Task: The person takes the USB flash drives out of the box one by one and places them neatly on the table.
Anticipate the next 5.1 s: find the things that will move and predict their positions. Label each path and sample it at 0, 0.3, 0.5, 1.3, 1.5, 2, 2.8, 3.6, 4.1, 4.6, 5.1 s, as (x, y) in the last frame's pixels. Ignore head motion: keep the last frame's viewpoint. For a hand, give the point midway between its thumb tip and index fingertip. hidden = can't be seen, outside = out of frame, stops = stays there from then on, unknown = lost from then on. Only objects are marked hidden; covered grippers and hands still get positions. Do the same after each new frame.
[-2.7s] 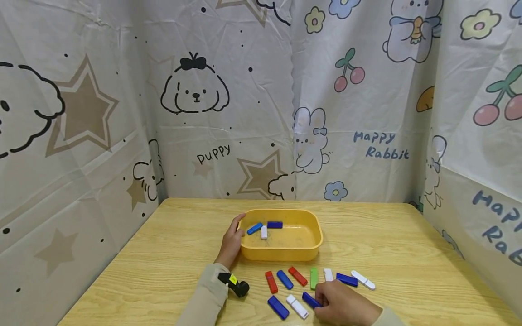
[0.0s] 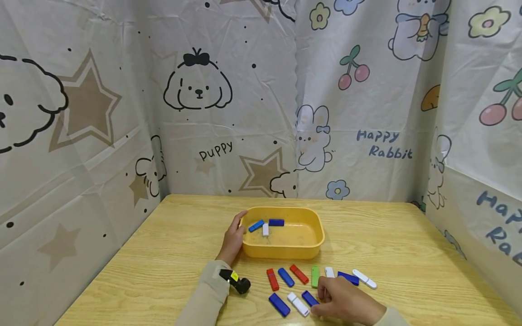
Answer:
white USB flash drive: (265, 230) (265, 230) (265, 230) (265, 230) (265, 230) (265, 230) (265, 231) (264, 235) (271, 240) (287, 239) (294, 233)
right hand: (308, 300) (308, 299) (308, 297) (291, 248) (280, 237) (263, 229) (257, 229) (256, 235) (264, 238) (279, 238) (286, 233)

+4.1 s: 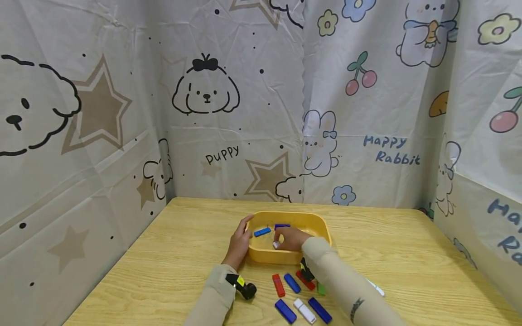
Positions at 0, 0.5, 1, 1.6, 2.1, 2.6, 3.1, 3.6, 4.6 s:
white USB flash drive: (277, 244) (293, 244) (300, 238) (317, 240) (332, 267) (334, 288) (334, 303) (335, 307) (335, 310)
right hand: (270, 243) (285, 242) (293, 238) (307, 239) (320, 264) (323, 286) (325, 299) (324, 303) (324, 305)

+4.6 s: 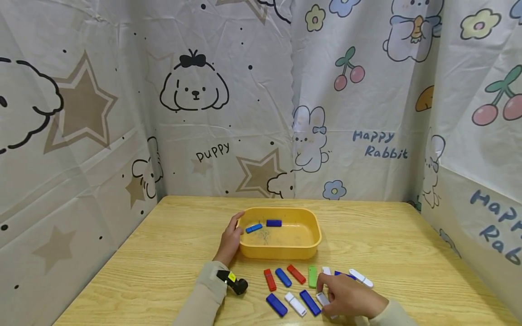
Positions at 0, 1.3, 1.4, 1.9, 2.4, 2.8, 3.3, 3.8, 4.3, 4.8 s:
right hand: (314, 298) (312, 288) (311, 284) (304, 255) (294, 235) (288, 238) (286, 241) (290, 241) stops

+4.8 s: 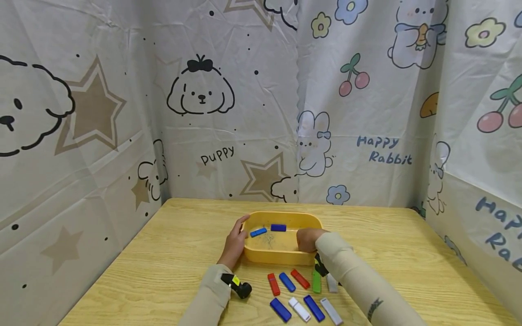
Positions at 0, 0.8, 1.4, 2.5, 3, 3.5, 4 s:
white USB flash drive: hidden (307, 246) (321, 246) (344, 293) (348, 303) (347, 307) (347, 309)
right hand: (298, 244) (292, 239) (303, 238) (321, 279) (325, 289) (326, 293) (324, 295)

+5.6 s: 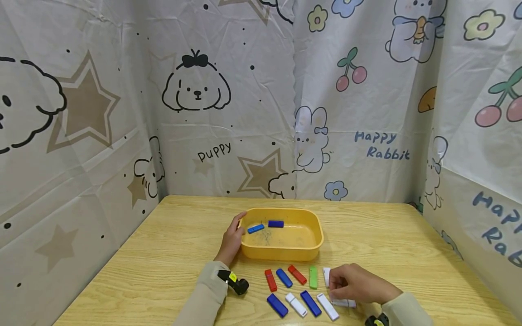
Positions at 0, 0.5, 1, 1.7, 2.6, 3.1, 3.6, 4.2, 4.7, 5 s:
right hand: (323, 287) (320, 282) (307, 254) (278, 224) (270, 228) (271, 231) (268, 227) (268, 231) stops

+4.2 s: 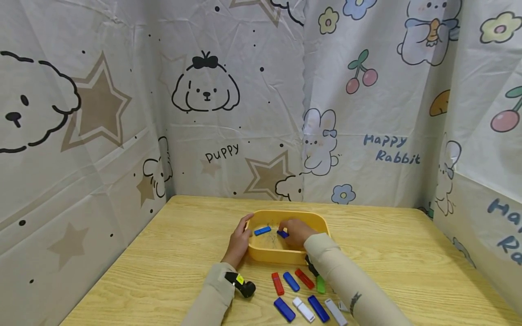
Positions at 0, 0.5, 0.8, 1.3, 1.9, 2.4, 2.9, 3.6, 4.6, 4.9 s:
dark blue USB flash drive: (283, 234) (283, 235) (284, 236) (285, 236) (294, 232) (321, 247) (343, 274) (362, 293) (366, 302) (366, 302)
right hand: (275, 233) (274, 234) (276, 235) (276, 235) (283, 232) (309, 247) (328, 272) (348, 291) (353, 299) (352, 300)

